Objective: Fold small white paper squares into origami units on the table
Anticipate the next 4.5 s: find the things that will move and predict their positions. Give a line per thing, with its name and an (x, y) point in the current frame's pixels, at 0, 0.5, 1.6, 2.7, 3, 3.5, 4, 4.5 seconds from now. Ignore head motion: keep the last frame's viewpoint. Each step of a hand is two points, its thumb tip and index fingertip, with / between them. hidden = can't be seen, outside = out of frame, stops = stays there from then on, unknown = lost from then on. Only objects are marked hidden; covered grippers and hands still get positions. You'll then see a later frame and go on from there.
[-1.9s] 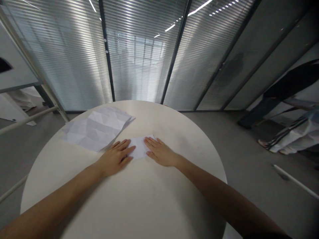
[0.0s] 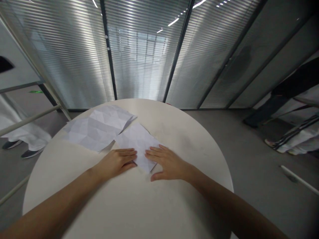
small folded white origami paper: (140, 146) (138, 142) (143, 150) (141, 155) stops
left hand: (135, 166)/(139, 159) (135, 154)/(133, 156) (141, 190)/(152, 169) (118, 169)/(134, 157) (130, 156)/(132, 157) (132, 156)/(136, 157) (144, 172)/(137, 158) (139, 159)/(132, 157)
right hand: (151, 181)/(145, 156) (148, 149)/(151, 153) (157, 157)/(157, 148) (151, 169)/(147, 155) (151, 168)/(148, 155) (148, 169)/(148, 159) (148, 171)/(148, 157) (150, 153)/(152, 148)

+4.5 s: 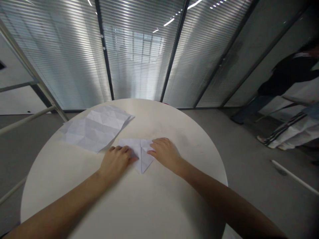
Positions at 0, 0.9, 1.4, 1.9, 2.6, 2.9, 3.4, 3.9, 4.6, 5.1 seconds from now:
small folded white origami paper: (141, 152) (141, 152) (141, 152) (141, 153) (142, 155) (143, 156) (139, 141) (142, 151) (142, 146) (143, 147)
left hand: (137, 158)/(131, 157) (132, 152)/(134, 149) (134, 155)/(130, 158) (134, 154)/(134, 150) (130, 153)/(133, 143) (130, 151)/(127, 130) (123, 144)/(124, 143) (131, 166)/(134, 162) (129, 151)/(137, 146) (131, 159)/(138, 157)
right hand: (149, 152)/(150, 147) (152, 152)/(145, 150) (148, 154)/(149, 155) (148, 152)/(149, 139) (154, 153)/(157, 148) (155, 150)/(157, 147) (158, 143)/(153, 144) (154, 160)/(156, 161) (153, 151)/(146, 146) (158, 156)/(153, 156)

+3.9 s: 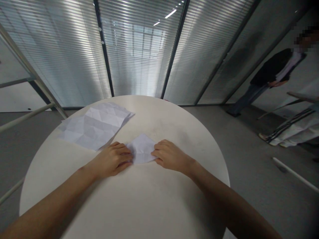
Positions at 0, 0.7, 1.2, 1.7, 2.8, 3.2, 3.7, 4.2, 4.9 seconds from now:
small folded white origami paper: (142, 149) (142, 144) (143, 145) (144, 144) (144, 146) (142, 144) (154, 137) (148, 147) (142, 148)
left hand: (131, 165)/(134, 161) (129, 149)/(137, 144) (131, 157)/(138, 155) (133, 157)/(136, 153) (147, 146)/(142, 149) (148, 148)/(139, 151) (146, 150)/(141, 155) (137, 147)/(137, 145) (127, 145)/(132, 142)
right hand: (155, 158)/(156, 159) (153, 149)/(146, 144) (158, 154)/(153, 154) (162, 151)/(160, 152) (137, 155)/(145, 150) (138, 157)/(145, 147) (148, 145)/(148, 142) (154, 144)/(153, 138) (157, 143)/(152, 143)

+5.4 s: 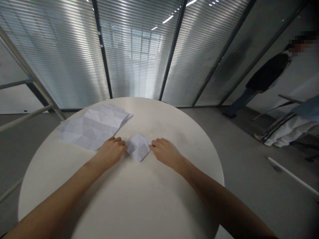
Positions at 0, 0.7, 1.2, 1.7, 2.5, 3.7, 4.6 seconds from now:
small folded white origami paper: (139, 147) (139, 148) (140, 147) (139, 148) (140, 153) (145, 159) (147, 160)
left hand: (121, 149)/(124, 152) (132, 154)/(136, 154) (136, 168)/(139, 162) (136, 160)/(139, 156) (132, 149)/(133, 148) (136, 152)/(135, 154) (134, 157)/(146, 151)
right hand: (154, 149)/(152, 150) (147, 154)/(138, 143) (148, 155)/(143, 150) (148, 157)/(141, 153) (144, 163)/(140, 150) (142, 153)/(145, 146) (150, 146)/(145, 144)

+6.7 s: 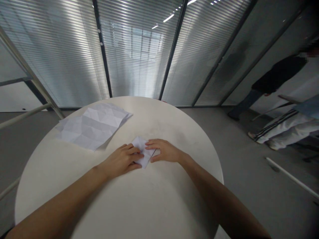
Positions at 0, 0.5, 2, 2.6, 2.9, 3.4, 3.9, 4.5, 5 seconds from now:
small folded white origami paper: (144, 151) (141, 151) (141, 149) (139, 146) (140, 147) (140, 147) (140, 153) (141, 155) (142, 152)
left hand: (141, 166)/(144, 158) (134, 147)/(134, 147) (132, 144)/(131, 141) (129, 151)/(130, 154) (131, 149)/(134, 150) (132, 148)/(133, 145) (127, 146)/(131, 147) (135, 154)/(134, 155) (138, 158)/(129, 156)
right hand: (151, 162)/(145, 149) (149, 147)/(151, 149) (151, 145)/(148, 138) (154, 148)/(148, 150) (150, 146)/(147, 141) (151, 145)/(150, 135) (153, 146)/(149, 148) (147, 153)/(141, 152) (154, 152)/(155, 153)

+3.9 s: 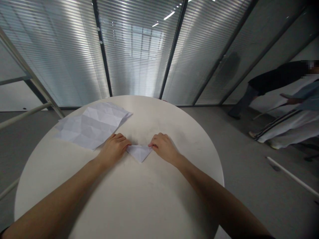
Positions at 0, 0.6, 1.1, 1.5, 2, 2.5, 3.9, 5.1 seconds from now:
small folded white origami paper: (140, 152) (141, 154) (142, 151) (141, 150) (141, 142) (141, 146) (149, 144) (138, 151)
left hand: (127, 145)/(131, 146) (135, 154)/(134, 154) (138, 158)/(129, 156) (138, 159)/(134, 149) (136, 149)/(134, 140) (145, 160)/(139, 150) (135, 153)/(146, 139) (131, 157)/(134, 152)
right hand: (153, 146)/(149, 147) (147, 153)/(141, 151) (153, 151)/(155, 152) (145, 157)/(146, 143) (145, 148)/(150, 146) (136, 149)/(139, 149) (144, 143)/(143, 138) (146, 157)/(141, 153)

